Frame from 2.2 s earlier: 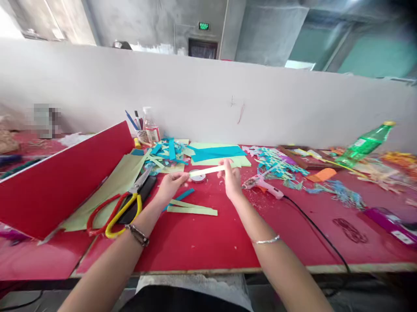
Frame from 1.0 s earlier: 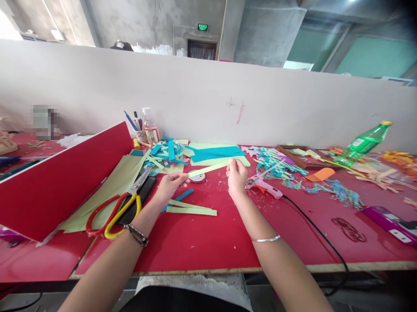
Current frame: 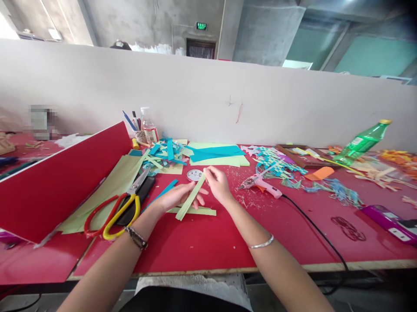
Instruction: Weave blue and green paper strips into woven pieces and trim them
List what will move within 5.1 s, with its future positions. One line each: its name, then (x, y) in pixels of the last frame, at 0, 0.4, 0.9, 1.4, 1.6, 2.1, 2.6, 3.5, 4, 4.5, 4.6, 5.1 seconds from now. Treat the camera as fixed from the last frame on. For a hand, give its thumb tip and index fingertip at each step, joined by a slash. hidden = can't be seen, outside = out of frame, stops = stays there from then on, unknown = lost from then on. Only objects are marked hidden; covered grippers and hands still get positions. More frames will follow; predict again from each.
folded light green paper strip: (192, 196) (187, 197) (193, 190) (191, 196) (203, 195) (199, 197) (182, 177) (193, 171) (192, 171) (197, 170) stops
blue paper strip: hidden hidden hidden hidden hidden hidden (172, 186) (198, 179) (208, 173) hidden hidden hidden
blue paper strip: (163, 192) (156, 199) (154, 202) stops
left hand: (197, 183)/(207, 196) (199, 185)/(199, 192) (198, 182)/(197, 191) (194, 178)/(191, 189) (197, 181)/(190, 192) (186, 173)/(187, 179) (167, 163)/(165, 171) (188, 173)/(187, 168) (187, 176)/(190, 167) (188, 179)/(190, 173) (188, 179)/(190, 174) (193, 182)/(193, 181)
right hand: (205, 169)/(207, 180) (197, 176)/(199, 183) (203, 171)/(201, 178) (195, 179)/(201, 183) (196, 177)/(195, 177) (191, 181)/(190, 182) (189, 191)/(186, 185) (205, 169)/(203, 171) (217, 163)/(214, 166) (222, 161)/(218, 164) (222, 161)/(217, 163) (220, 161)/(216, 161)

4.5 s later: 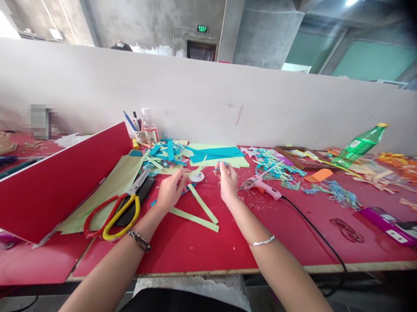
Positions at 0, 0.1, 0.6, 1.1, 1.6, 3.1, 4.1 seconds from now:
folded light green paper strip: (197, 171) (199, 172) (198, 169) (181, 168) (194, 175) (193, 167) (194, 161)
blue paper strip: hidden hidden hidden (214, 172) (212, 168) (185, 178) (185, 169)
left hand: (189, 180)/(190, 174) (189, 180)/(190, 174) (193, 182)/(194, 181) (192, 182)/(195, 182) (189, 179)/(190, 178) (188, 173)/(191, 175) (182, 169)/(185, 164)
right hand: (222, 162)/(218, 165) (222, 162)/(217, 164) (220, 162)/(216, 162) (227, 160)/(225, 156) (216, 166)/(217, 153) (192, 183)/(196, 167) (190, 182)/(187, 186)

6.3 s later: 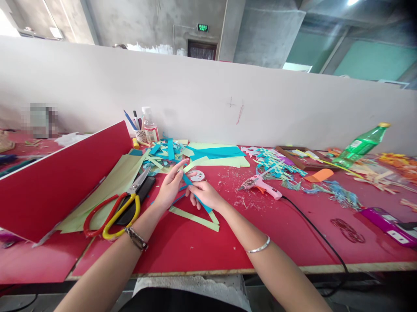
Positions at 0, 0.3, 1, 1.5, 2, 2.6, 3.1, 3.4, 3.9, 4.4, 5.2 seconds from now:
folded light green paper strip: (195, 163) (200, 162) (201, 169) (204, 164) (211, 164) (214, 164) (213, 164) (215, 165) (214, 169) (203, 163) (200, 165)
blue paper strip: (197, 194) (199, 198) (204, 197) (206, 197) (204, 201) (204, 201) (204, 202) (201, 203) (197, 201) (196, 195) (196, 196)
blue paper strip: (179, 198) (179, 198) (179, 198) (179, 198) (179, 198) (179, 198) (179, 198) (179, 198) (179, 198) (179, 198) (184, 187)
left hand: (184, 171)/(187, 160) (188, 174)/(188, 159) (191, 173)/(193, 177) (194, 177)/(192, 173) (192, 176)/(193, 176) (192, 177)/(195, 173) (191, 177)/(192, 175) (192, 177)/(193, 174) (191, 176)/(194, 175) (185, 172)/(186, 172) (185, 171)/(186, 170)
right hand: (188, 186)/(187, 196) (187, 184)/(187, 191) (193, 177)/(192, 184) (196, 175)/(197, 179) (197, 174)/(197, 178) (199, 172)/(198, 177) (198, 172)/(198, 177) (199, 172)/(199, 177) (199, 172)/(198, 176) (199, 174)/(196, 176) (197, 184)/(195, 182)

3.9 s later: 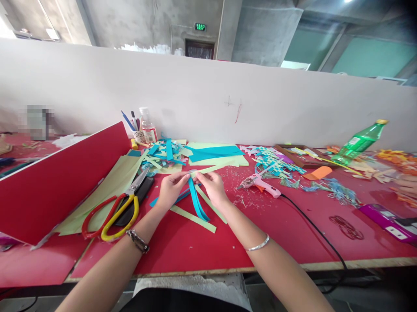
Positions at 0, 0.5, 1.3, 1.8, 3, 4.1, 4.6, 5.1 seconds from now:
folded light green paper strip: (212, 168) (202, 162) (199, 165) (198, 162) (204, 142) (212, 161) (218, 155) (221, 156)
blue paper strip: (196, 201) (195, 194) (195, 195) (192, 194) (176, 165) (178, 170) (184, 163) (187, 156)
blue paper strip: (182, 196) (182, 196) (182, 187) (193, 172) (229, 110) (194, 116) (186, 103) (178, 106)
left hand: (190, 176)/(192, 175) (183, 172)/(184, 172) (183, 171)/(185, 170) (184, 171)/(183, 170) (191, 142)/(197, 140) (191, 146)/(196, 149) (197, 145)/(201, 145) (197, 142)/(197, 136)
right hand: (197, 172)/(197, 176) (198, 173)/(194, 176) (196, 184)/(194, 182) (199, 171)/(196, 169) (252, 118)/(248, 119) (215, 130)/(214, 135) (207, 140)/(198, 135) (211, 131)/(200, 131)

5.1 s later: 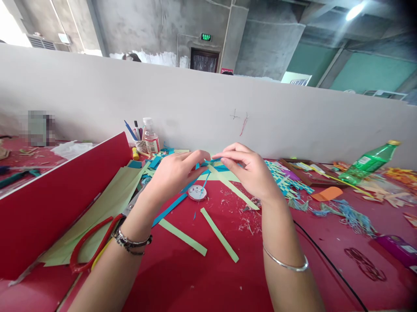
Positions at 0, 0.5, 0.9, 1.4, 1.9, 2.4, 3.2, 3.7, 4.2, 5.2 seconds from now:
folded light green paper strip: (233, 187) (222, 176) (219, 175) (211, 162) (213, 166) (211, 165) hidden hidden hidden hidden
blue paper strip: (194, 183) (199, 187) (200, 185) (200, 185) (200, 189) (195, 189) (196, 193) (196, 194) (191, 186) (169, 180)
blue paper strip: (205, 180) (202, 183) (204, 189) (203, 191) (207, 189) (200, 196) (204, 193) (202, 195) (197, 190) (175, 182)
blue paper strip: (170, 209) (170, 209) (170, 209) (170, 209) (170, 209) (170, 209) (170, 209) (170, 209) (170, 209) (173, 200)
left hand: (206, 168)/(206, 161) (207, 167)/(213, 161) (205, 165)/(211, 158) (204, 166)/(210, 154) (205, 167)/(209, 159) (205, 166)/(211, 155) (208, 170)/(200, 175) (209, 163)/(205, 167) (205, 163)/(204, 165) (177, 152)/(178, 154)
right hand: (223, 159)/(210, 157) (219, 160)/(207, 161) (214, 160)/(204, 164) (212, 165)/(205, 166) (218, 160)/(211, 166) (214, 162)/(209, 171) (218, 159)/(213, 169) (213, 161)/(210, 170) (210, 161)/(208, 165) (190, 196)/(182, 197)

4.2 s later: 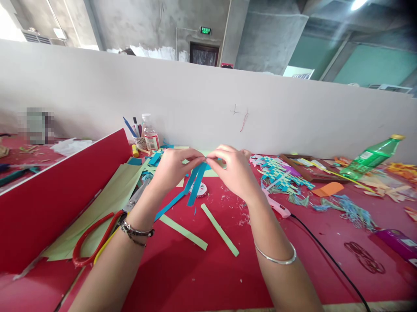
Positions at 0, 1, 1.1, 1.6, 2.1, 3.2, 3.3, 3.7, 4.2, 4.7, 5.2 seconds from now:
folded light green paper strip: hidden hidden hidden hidden (206, 153) (204, 166) (204, 164) (204, 164) (202, 163) (230, 180) (221, 172)
blue paper strip: (191, 182) (168, 176) (167, 175) (179, 178) (180, 180) (181, 189) (185, 187) (181, 184) (178, 184) (187, 192) (189, 191)
blue paper strip: (197, 185) (175, 177) (173, 175) (184, 177) (187, 182) (192, 193) (195, 188) (191, 188) (187, 186) (198, 192) (200, 188)
blue paper strip: (171, 205) (172, 196) (181, 192) (210, 159) (224, 143) (206, 161) (208, 160) (222, 162) (233, 170) (210, 179) (204, 191)
left hand: (204, 158)/(203, 160) (176, 148)/(177, 150) (174, 147)/(175, 148) (178, 147)/(178, 150) (190, 151)/(189, 154) (197, 162)/(198, 157) (197, 162)/(199, 159) (194, 160)/(197, 161) (188, 159)/(191, 160) (196, 162)/(199, 164) (202, 163)/(205, 163)
right hand: (210, 156)/(208, 160) (190, 192)/(182, 194) (187, 190)/(179, 189) (228, 146)/(221, 144) (239, 147)/(226, 147) (210, 161)/(210, 169) (210, 161)/(212, 169) (215, 160)/(209, 162) (245, 148)/(241, 147) (226, 149)/(217, 149) (218, 153)/(212, 154)

